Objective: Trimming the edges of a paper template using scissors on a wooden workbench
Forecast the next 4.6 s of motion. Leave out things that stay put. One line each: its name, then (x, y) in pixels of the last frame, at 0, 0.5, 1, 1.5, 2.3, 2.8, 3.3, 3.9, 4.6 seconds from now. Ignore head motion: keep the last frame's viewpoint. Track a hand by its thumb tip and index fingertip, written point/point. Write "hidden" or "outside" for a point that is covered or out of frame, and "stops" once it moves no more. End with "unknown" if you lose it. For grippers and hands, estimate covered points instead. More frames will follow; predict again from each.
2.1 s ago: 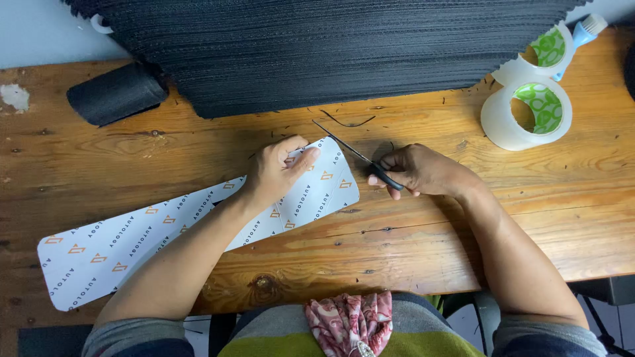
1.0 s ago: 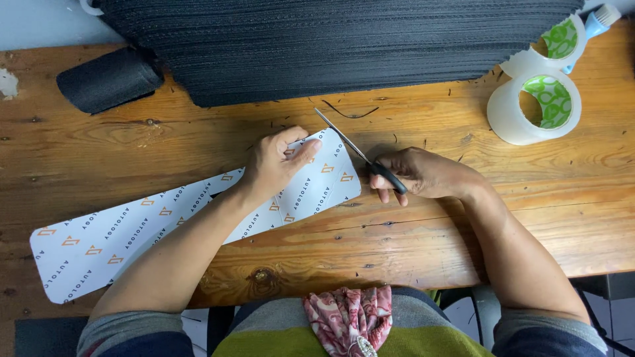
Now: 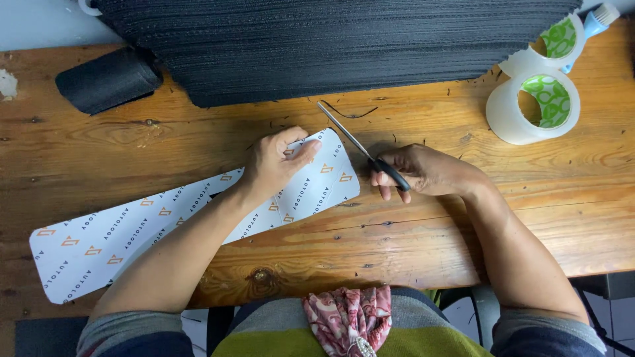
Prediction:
black-handled scissors: (372, 160) (369, 158) (371, 154) (371, 141) (331, 125) (407, 133) (374, 151) (372, 162) (369, 162)
right hand: (372, 180)/(385, 193) (370, 180)/(384, 188) (367, 168)/(381, 185) (367, 151)/(379, 172) (335, 136)/(350, 151) (407, 145)/(424, 169) (372, 171)/(382, 183) (371, 183)/(386, 193) (370, 186)/(384, 193)

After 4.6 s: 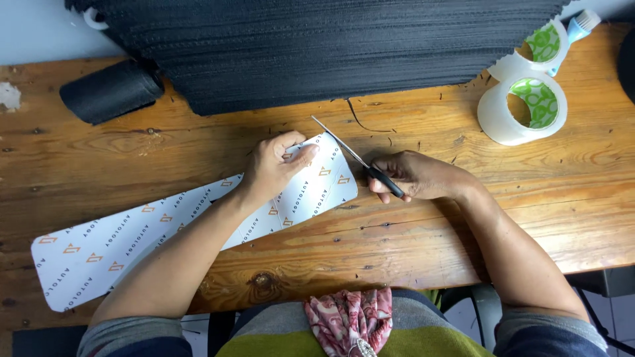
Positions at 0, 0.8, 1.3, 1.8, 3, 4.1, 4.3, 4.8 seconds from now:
black-handled scissors: (366, 166) (365, 165) (364, 164) (368, 159) (362, 162) (393, 145) (397, 140) (368, 121)
left hand: (317, 149)/(308, 157) (316, 150)/(310, 156) (317, 150)/(314, 147) (318, 153)/(316, 142) stops
right hand: (367, 188)/(382, 195) (367, 189)/(383, 195) (364, 191)/(380, 188) (364, 186)/(379, 183) (363, 187)/(381, 180) (415, 167)/(425, 138) (422, 159)/(433, 136) (352, 151)/(358, 138)

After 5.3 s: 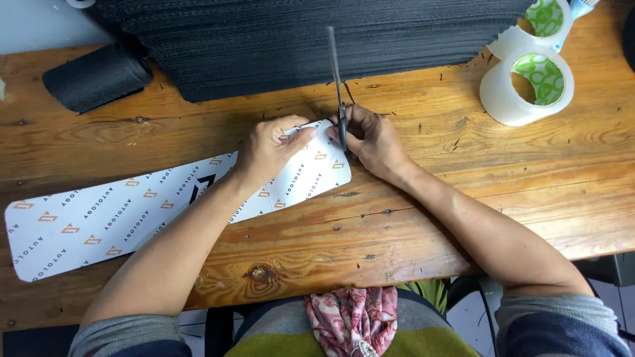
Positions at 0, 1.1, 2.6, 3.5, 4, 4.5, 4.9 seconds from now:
black-handled scissors: (340, 102) (348, 99) (353, 134) (354, 141) (358, 137) (363, 130) (359, 129)
left hand: (320, 132)/(315, 122) (315, 132)/(311, 127) (300, 131)/(296, 123) (294, 132)/(291, 125) (290, 128)/(293, 126) (282, 122)/(284, 121) (288, 125)/(289, 124)
right hand: (327, 131)/(331, 127) (331, 129)/(334, 125) (355, 160)/(367, 151) (358, 165)/(377, 163) (361, 164)/(376, 163) (367, 153)/(386, 152) (369, 153)/(379, 149)

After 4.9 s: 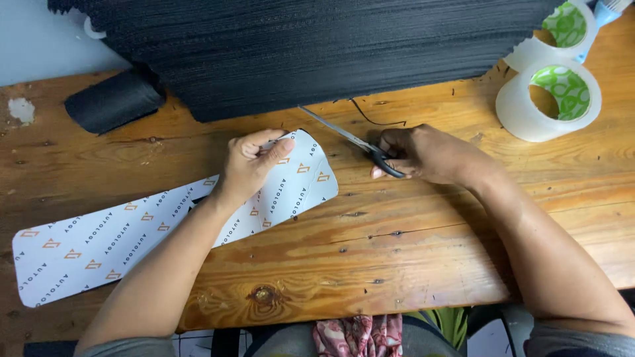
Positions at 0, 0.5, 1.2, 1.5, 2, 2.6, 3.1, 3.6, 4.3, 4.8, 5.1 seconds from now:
black-handled scissors: (365, 147) (348, 162) (354, 157) (350, 160) (347, 157) (344, 157) (345, 157) (347, 157) (348, 156) (344, 160) (350, 153)
left hand: (292, 144)/(293, 143) (293, 143)/(296, 146) (297, 148)/(298, 147) (296, 148)/(298, 143) (299, 151)/(300, 143) (299, 152)/(300, 151) (299, 155)/(299, 149) stops
right hand: (376, 172)/(387, 167) (349, 192)/(367, 182) (363, 184)/(373, 172) (355, 189)/(368, 171) (355, 187)/(363, 164) (357, 188)/(360, 157) (357, 188)/(364, 162) (356, 189)/(364, 166) (356, 189)/(365, 164) (355, 193)/(364, 168) (360, 186)/(368, 163)

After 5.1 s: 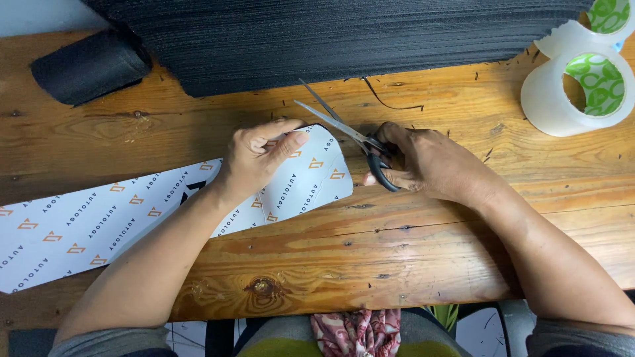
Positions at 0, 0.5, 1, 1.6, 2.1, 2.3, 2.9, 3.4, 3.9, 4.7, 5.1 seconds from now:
white printed paper template: (168, 209) (168, 209) (167, 209) (168, 209) (165, 209) (166, 209) (167, 209) (164, 213) (162, 221) (170, 209) (170, 209)
black-handled scissors: (361, 139) (355, 146) (354, 146) (354, 145) (359, 148) (359, 149) (359, 116) (353, 117) (350, 124) (351, 121) (367, 144)
left hand: (302, 141)/(304, 132) (302, 140)/(303, 131) (301, 138)/(303, 131) (302, 137)/(305, 130) (303, 140)/(305, 129) (303, 140)/(304, 128) (303, 136)/(302, 124) (316, 141)/(313, 128) (324, 142)/(320, 133) (329, 136)/(326, 125) (323, 133)/(320, 122)
right hand: (371, 177)/(380, 150) (365, 184)/(372, 153) (366, 183)/(375, 157) (360, 184)/(377, 158) (367, 183)/(378, 164) (364, 184)/(378, 163) (341, 157)/(347, 157) (339, 157)/(349, 157) (338, 156)/(353, 156) (342, 155)/(352, 155) (365, 174)/(386, 174)

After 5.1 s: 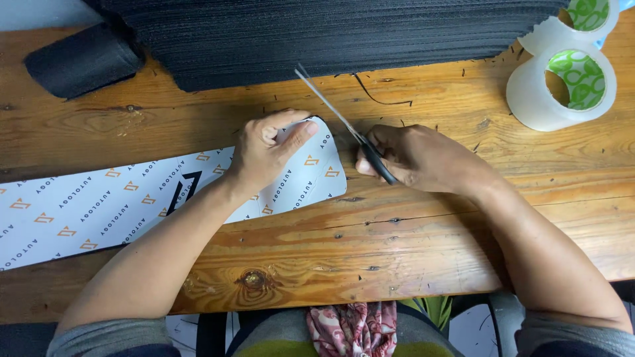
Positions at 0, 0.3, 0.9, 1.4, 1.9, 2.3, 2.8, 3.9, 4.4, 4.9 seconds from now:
black-handled scissors: (356, 136) (358, 145) (355, 148) (354, 150) (358, 147) (356, 144) (357, 146) (361, 149) (358, 146) (356, 144)
right hand: (354, 165)/(375, 166) (361, 176)/(382, 169) (358, 177)/(382, 170) (356, 174)/(373, 175) (358, 173)/(375, 171) (360, 168)/(369, 174) (361, 170)/(371, 178) (367, 172)/(376, 175) (368, 165)/(380, 167) (364, 166)/(374, 167)

